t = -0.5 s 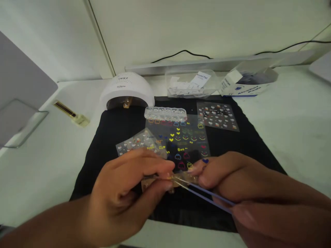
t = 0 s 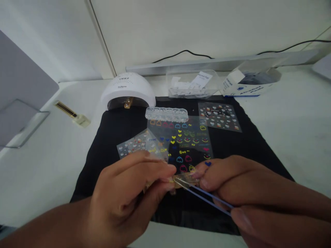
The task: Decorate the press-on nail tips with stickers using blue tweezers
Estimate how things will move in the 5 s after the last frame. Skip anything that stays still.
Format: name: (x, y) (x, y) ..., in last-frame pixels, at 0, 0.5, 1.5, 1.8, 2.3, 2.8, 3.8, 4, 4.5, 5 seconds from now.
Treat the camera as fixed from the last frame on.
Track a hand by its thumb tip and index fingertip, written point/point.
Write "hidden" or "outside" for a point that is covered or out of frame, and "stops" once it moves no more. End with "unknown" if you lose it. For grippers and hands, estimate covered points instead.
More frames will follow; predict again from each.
blue tweezers: (225, 206) (273, 195) hidden hidden outside hidden hidden hidden hidden (287, 218)
clear sheet of neon doodle stickers: (180, 146) (181, 143) (211, 123) (211, 123) (211, 123) (211, 123) (211, 136) (207, 141) (199, 143) (198, 143)
wooden holder with pale nail tips: (128, 103) (128, 103) (128, 103) (128, 103) (136, 118) (142, 127) (159, 127) stops
left hand: (169, 180)/(180, 174) (169, 178)/(186, 172) (127, 115)/(122, 112) (130, 110)/(125, 107) (124, 115)/(119, 113) (126, 132)/(124, 130) (192, 194)/(194, 137) (183, 180)/(197, 156) (186, 192)/(209, 172) (181, 182)/(197, 164)

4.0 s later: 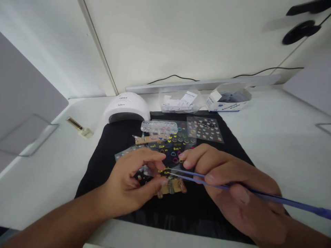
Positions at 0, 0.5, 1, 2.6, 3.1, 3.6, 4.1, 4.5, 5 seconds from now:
blue tweezers: (251, 192) (219, 186) (214, 195) (195, 192) (194, 190) (194, 188) (207, 179) (198, 231) hidden
clear sheet of neon doodle stickers: (175, 147) (169, 148) (169, 149) (166, 153) (165, 154) (161, 152) (146, 138) (142, 141) (142, 141)
wooden holder with pink and green nail tips: (164, 187) (164, 187) (164, 187) (164, 187) (164, 187) (164, 187) (164, 187) (157, 185) (167, 186)
left hand: (164, 180)/(169, 159) (163, 188)/(172, 168) (160, 180)/(167, 163) (153, 177)/(161, 175) (153, 177)/(162, 175) (154, 172)/(160, 168) (143, 151)/(145, 147) (118, 182)/(125, 166) (135, 200)/(135, 179)
right hand: (235, 189)/(204, 187) (234, 193)/(201, 189) (228, 208)/(205, 198) (205, 208)/(191, 206) unknown

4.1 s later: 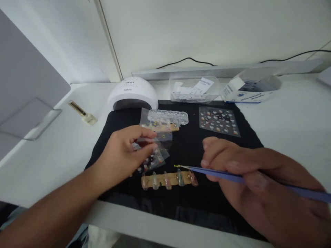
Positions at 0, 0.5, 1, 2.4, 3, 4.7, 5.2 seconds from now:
blue tweezers: (253, 182) (238, 245) hidden (166, 195) (164, 193) (218, 162) (223, 159)
wooden holder with pink and green nail tips: (169, 180) (156, 191) (161, 176) (159, 175) (159, 176) (168, 178) (168, 179)
left hand: (154, 142)/(156, 138) (127, 173)/(135, 157) (145, 191)/(144, 171) (143, 184)/(143, 172) (142, 184)/(141, 174) (137, 182)/(148, 191) (134, 182)/(150, 187)
right hand: (237, 169)/(230, 173) (211, 212)/(197, 229) unknown

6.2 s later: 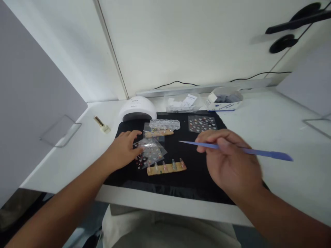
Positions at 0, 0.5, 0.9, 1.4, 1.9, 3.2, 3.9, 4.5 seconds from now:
blue tweezers: (238, 149) (222, 133) (214, 142) (197, 149) (193, 150) (192, 157) (192, 158) (190, 154)
clear sheet of neon doodle stickers: (154, 133) (157, 137) (163, 132) (163, 136) (165, 136) (165, 140) (166, 138) (166, 136)
left hand: (144, 143)/(141, 133) (152, 140)/(149, 129) (154, 141)/(156, 138) (162, 155)/(163, 142) (163, 155)/(167, 143) (162, 156)/(163, 150) (164, 156)/(164, 150) (164, 157)/(165, 153)
right hand: (212, 134)/(209, 139) (205, 124)/(200, 131) (209, 139)/(197, 145) (196, 149)/(183, 150) (197, 151)/(184, 152) (195, 162)/(185, 159) (196, 162)/(185, 159) (194, 157)/(180, 152)

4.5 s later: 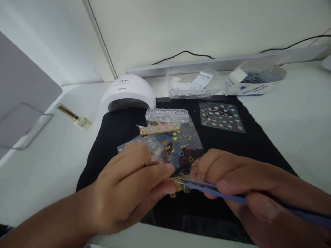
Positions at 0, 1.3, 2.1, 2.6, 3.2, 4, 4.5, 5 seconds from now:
blue tweezers: (246, 200) (243, 194) (235, 191) (234, 188) (220, 190) (231, 194) hidden hidden
clear sheet of neon doodle stickers: (176, 145) (173, 143) (169, 145) (153, 129) (154, 131) (154, 138) (155, 138) (153, 149)
left hand: (170, 182)/(171, 171) (170, 181)/(174, 176) (162, 177)/(167, 167) (152, 153)/(157, 147) (149, 145)/(154, 142) (145, 145)/(149, 137) (145, 147)/(148, 142) (153, 158)/(158, 152)
right hand: (251, 204)/(218, 194) (245, 186)/(217, 190) (231, 183)/(218, 179) (238, 176)/(223, 176) (220, 176)/(212, 182) (221, 177)/(210, 180) (235, 179)/(214, 184) unknown

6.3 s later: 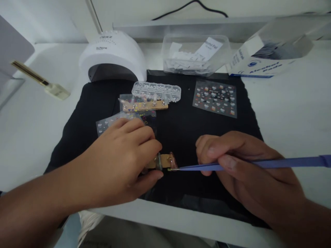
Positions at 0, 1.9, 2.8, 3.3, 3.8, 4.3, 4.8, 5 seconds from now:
blue tweezers: (253, 165) (228, 164) (235, 166) (251, 142) (273, 138) (303, 137) (228, 115) (246, 130)
clear sheet of neon doodle stickers: (138, 116) (138, 116) (138, 116) (138, 116) (138, 116) (138, 116) (148, 124) (146, 114)
left hand: (159, 165)/(157, 156) (156, 166)/(159, 152) (150, 176)/(158, 177) (154, 171)/(165, 175) (140, 138)/(151, 134) (120, 119)/(120, 93) (139, 129)/(140, 98) (141, 123)/(147, 109)
right hand: (219, 151)/(207, 158) (203, 152)/(193, 159) (205, 156)/(190, 160) (228, 123)/(221, 129) (243, 119)/(232, 123) (263, 112)/(247, 123) (209, 93)/(192, 89) (222, 111)/(205, 128)

